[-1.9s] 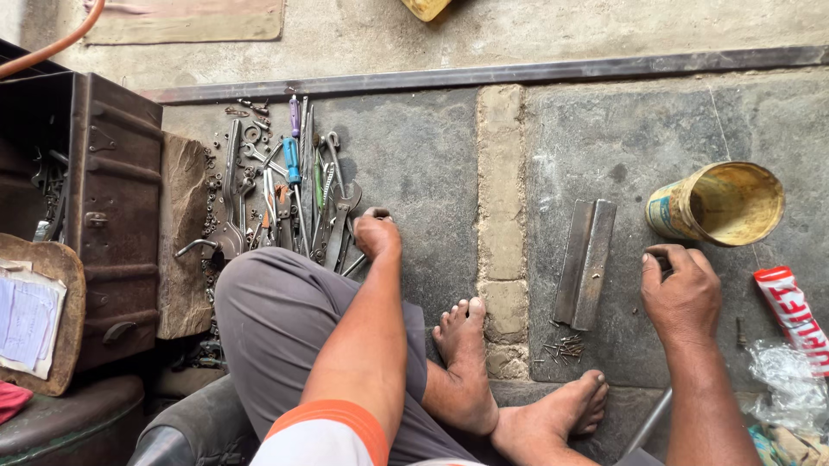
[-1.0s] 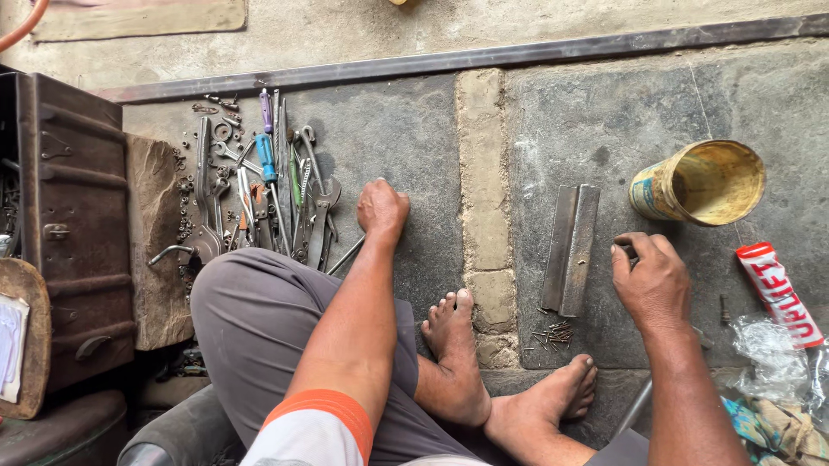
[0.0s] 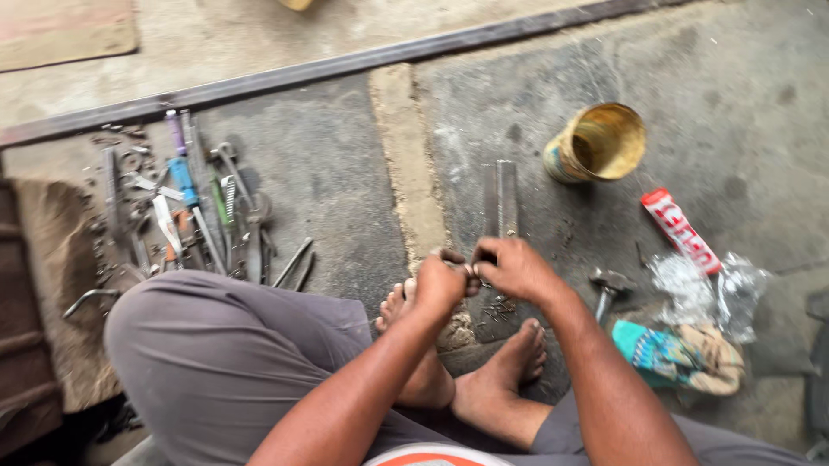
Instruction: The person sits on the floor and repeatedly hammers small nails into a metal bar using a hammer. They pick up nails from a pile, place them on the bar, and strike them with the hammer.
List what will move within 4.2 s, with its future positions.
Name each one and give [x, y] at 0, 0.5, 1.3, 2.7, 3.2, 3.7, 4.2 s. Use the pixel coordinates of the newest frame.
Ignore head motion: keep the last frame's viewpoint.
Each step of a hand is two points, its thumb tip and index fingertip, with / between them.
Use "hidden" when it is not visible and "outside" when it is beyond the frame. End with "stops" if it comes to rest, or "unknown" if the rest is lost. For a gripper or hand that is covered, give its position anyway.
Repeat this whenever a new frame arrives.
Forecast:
small dark metal part: [466, 269] [461, 249] [478, 259] hidden hidden hidden [498, 281]
left hand: [470, 263]/[465, 259] [473, 253]/[469, 254] [492, 263]/[486, 264] [483, 306]/[476, 294] [490, 301]/[482, 287] [491, 300]/[485, 293] [499, 290]/[486, 288]
right hand: [480, 266]/[479, 260] [599, 160]/[615, 157] [516, 240]/[526, 241] [512, 256]/[530, 247] [514, 237]/[524, 240] [641, 124]/[648, 144] [633, 200]/[635, 214]

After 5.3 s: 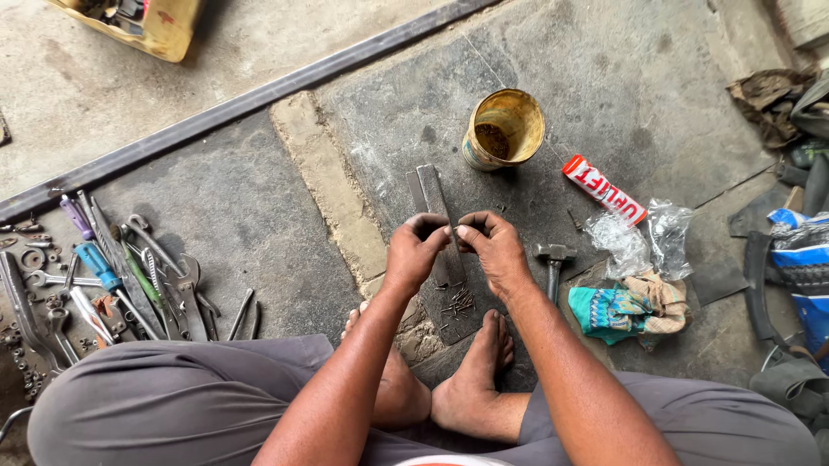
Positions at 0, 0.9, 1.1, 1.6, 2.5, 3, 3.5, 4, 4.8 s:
small dark metal part: [448, 230] [516, 353] [523, 369] [523, 369] [389, 283] [418, 288] [450, 289] [453, 297] [451, 291]
small nail: hidden hidden hidden hidden hidden hidden [580, 364] [551, 313] [562, 256]
left hand: [447, 229]/[446, 226] [514, 330]/[521, 330] [518, 341]/[524, 345] [526, 357]/[518, 365] [398, 296]/[393, 300] [424, 302]/[417, 295] [448, 294]/[446, 291] [451, 304]/[453, 303] [448, 296]/[453, 294]
right hand: [461, 229]/[461, 224] [538, 364]/[538, 353] [546, 387]/[547, 375] [545, 374]/[545, 357] [453, 337]/[444, 323] [448, 311]/[448, 296] [572, 366]/[605, 364] [570, 322]/[569, 305] [574, 260]/[559, 256]

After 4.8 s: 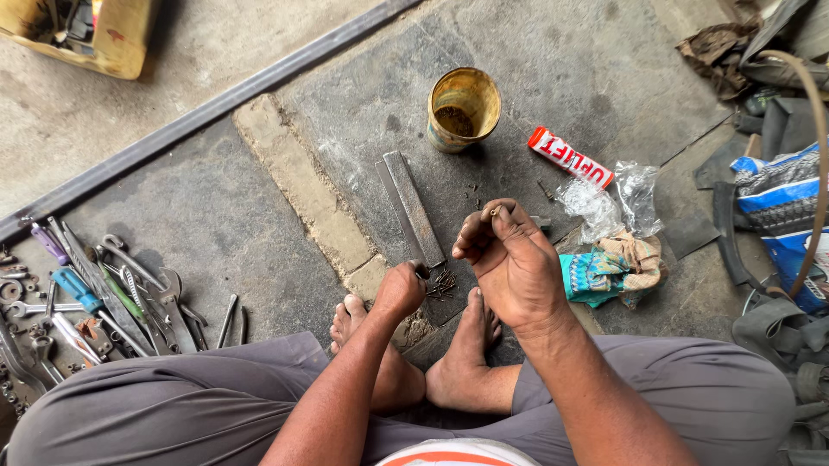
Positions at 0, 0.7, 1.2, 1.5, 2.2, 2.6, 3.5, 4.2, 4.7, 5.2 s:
small nail: hidden hidden hidden hidden [422, 151] [428, 149] [431, 194] [443, 213] hidden hidden
left hand: [420, 277]/[425, 275] [419, 276]/[421, 270] [422, 276]/[421, 270] [423, 277]/[419, 270] [423, 278]/[423, 270] [425, 277]/[425, 272] [423, 276]/[425, 273] [424, 276]/[424, 273] [214, 372]/[223, 348] [92, 430]/[112, 448]
right hand: [504, 214]/[491, 213] [500, 148]/[504, 151] [479, 207]/[482, 198] [472, 203]/[478, 195] [426, 157]/[432, 143] [434, 158]/[430, 145] [440, 204]/[439, 186] [444, 223]/[469, 166] [398, 210]/[396, 201] [394, 267]/[383, 257]

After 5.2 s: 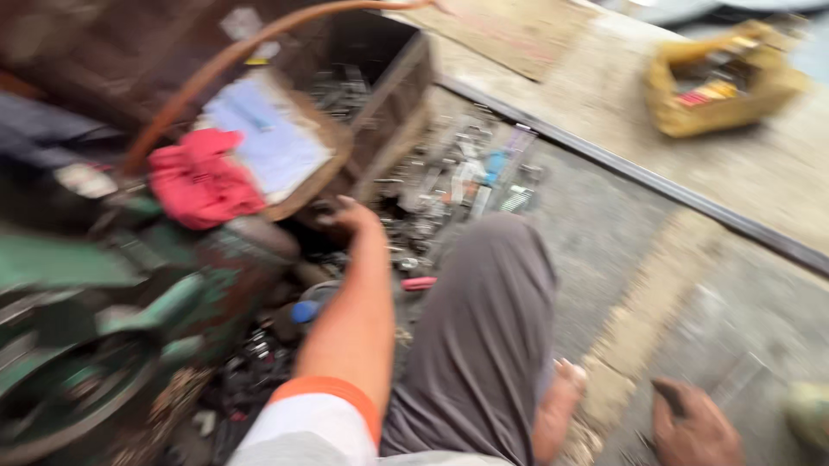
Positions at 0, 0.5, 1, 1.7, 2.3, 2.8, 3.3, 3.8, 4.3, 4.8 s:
small dark metal part: hidden hidden hidden [635, 436] [640, 436] [639, 437] [638, 437] [637, 437] [647, 439] [715, 443]
left hand: [366, 201]/[352, 217] [589, 274]/[577, 261] [645, 368]/[641, 366] [633, 449]/[632, 440] [635, 450]/[634, 444] [634, 452]/[633, 444] [632, 452]/[631, 446] [630, 450]/[629, 444] [646, 449]/[644, 445] [714, 456]/[729, 435]
right hand: [658, 392]/[658, 377] outside outside [692, 461]/[694, 463] [720, 442]/[722, 443] outside [714, 460]/[719, 462] [723, 465]/outside outside outside/[728, 457]

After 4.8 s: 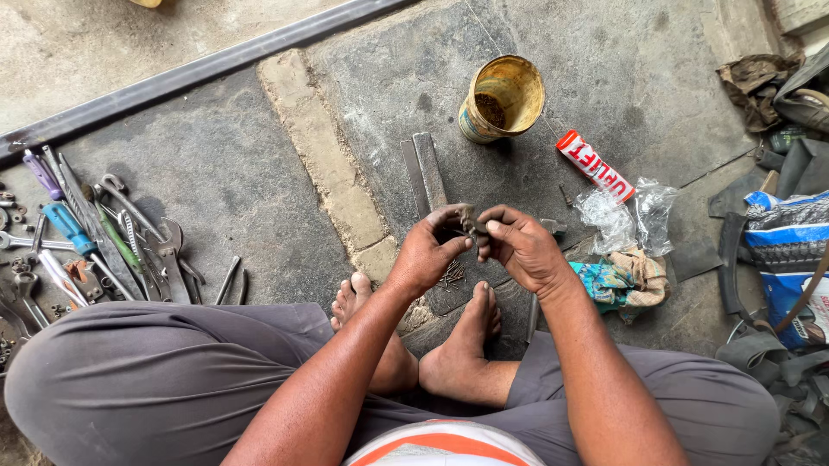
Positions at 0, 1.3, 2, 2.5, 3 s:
small dark metal part: [468, 225] [468, 229] [450, 235] hidden hidden
left hand: [471, 241]/[469, 209] [471, 241]/[468, 233] [461, 250]/[454, 238] unknown
right hand: [494, 224]/[485, 221] [490, 228]/[487, 221] [470, 236]/[468, 225] unknown

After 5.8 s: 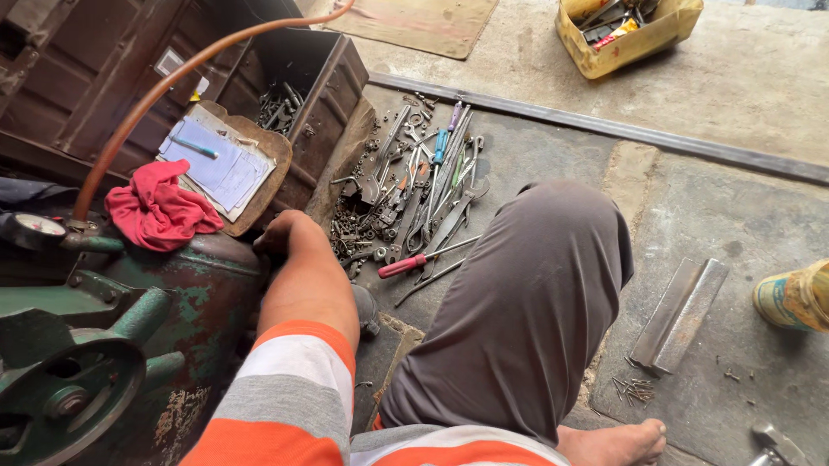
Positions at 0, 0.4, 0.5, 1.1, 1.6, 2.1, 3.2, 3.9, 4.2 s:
small dark metal part: hidden hidden hidden hidden [715, 390] hidden hidden hidden [607, 311]
left hand: [280, 217]/[288, 222] [307, 213]/[315, 218] [331, 207]/[338, 213] [725, 17]/[718, 21] [724, 409]/[709, 392] [587, 378]/[581, 369] [602, 391]/[592, 376] [612, 338]/[598, 332] [618, 321]/[609, 323]

